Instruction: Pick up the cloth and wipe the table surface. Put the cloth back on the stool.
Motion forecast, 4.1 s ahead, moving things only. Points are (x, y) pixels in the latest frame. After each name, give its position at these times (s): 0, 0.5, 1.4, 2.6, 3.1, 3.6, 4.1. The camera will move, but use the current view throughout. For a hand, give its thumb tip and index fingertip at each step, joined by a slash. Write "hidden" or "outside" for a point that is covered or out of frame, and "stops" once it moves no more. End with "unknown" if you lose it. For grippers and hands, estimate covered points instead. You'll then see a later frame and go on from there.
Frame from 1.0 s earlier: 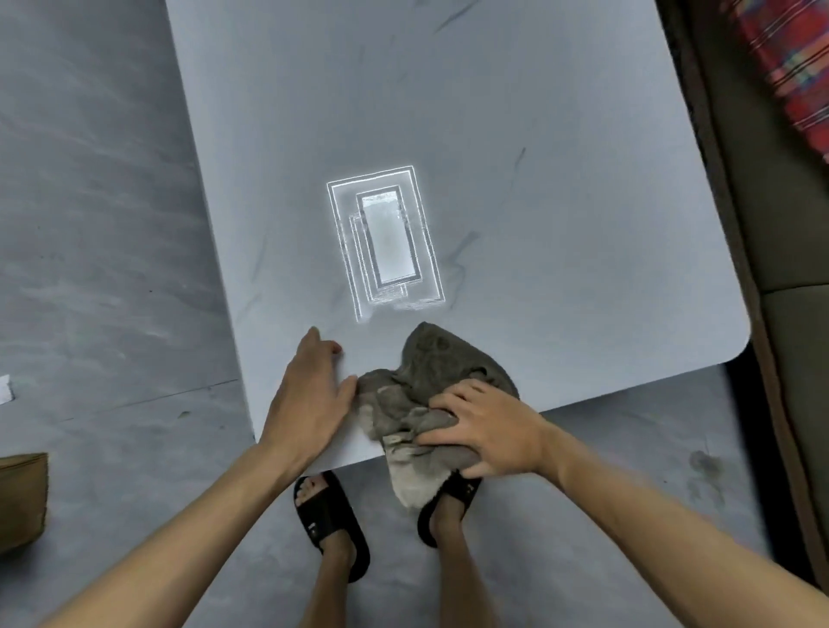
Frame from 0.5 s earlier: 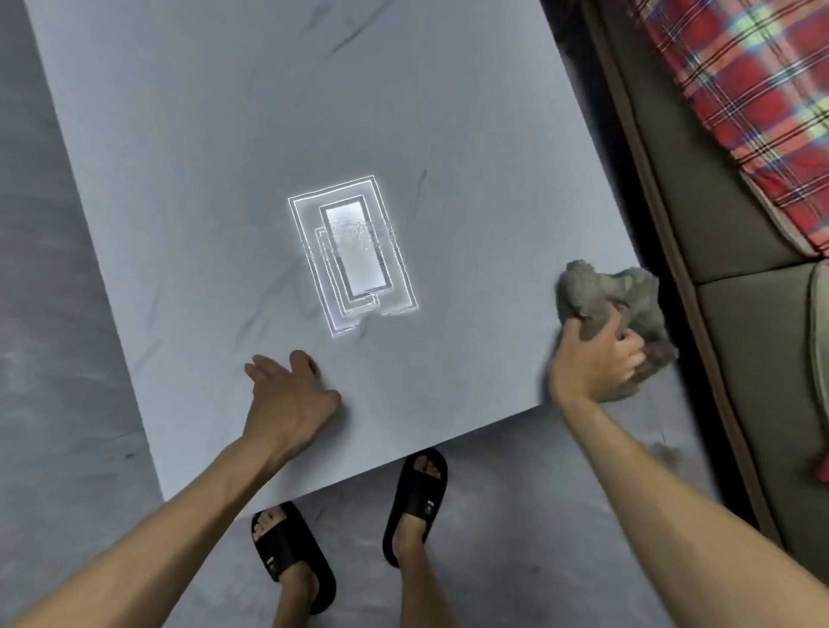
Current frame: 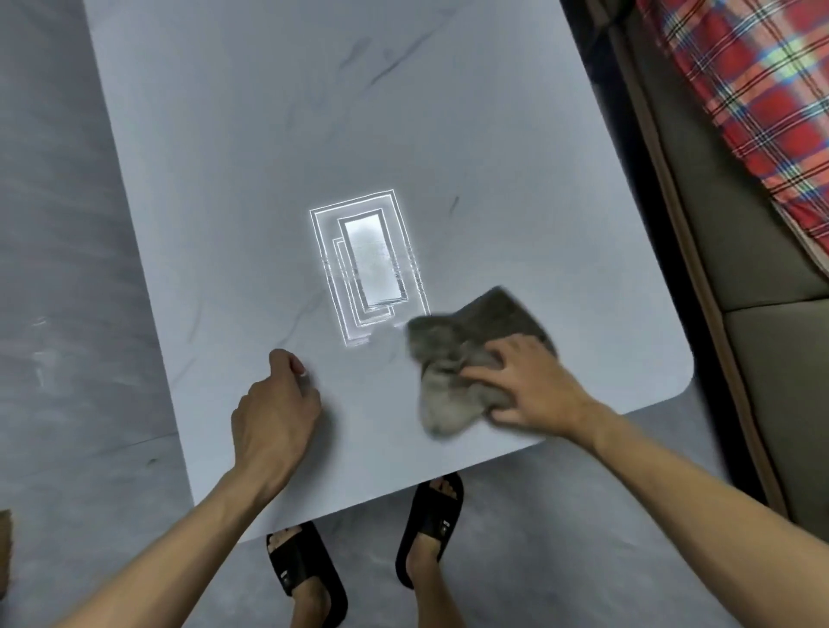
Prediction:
grey-brown cloth: (473, 356) (287, 298) (335, 391) outside outside outside outside
left hand: (301, 384)/(296, 373) (171, 400)/(168, 380) (208, 444)/(216, 436) outside unknown
right hand: (487, 406)/(462, 365) (249, 365)/(250, 313) (364, 440)/(330, 404) outside outside outside outside

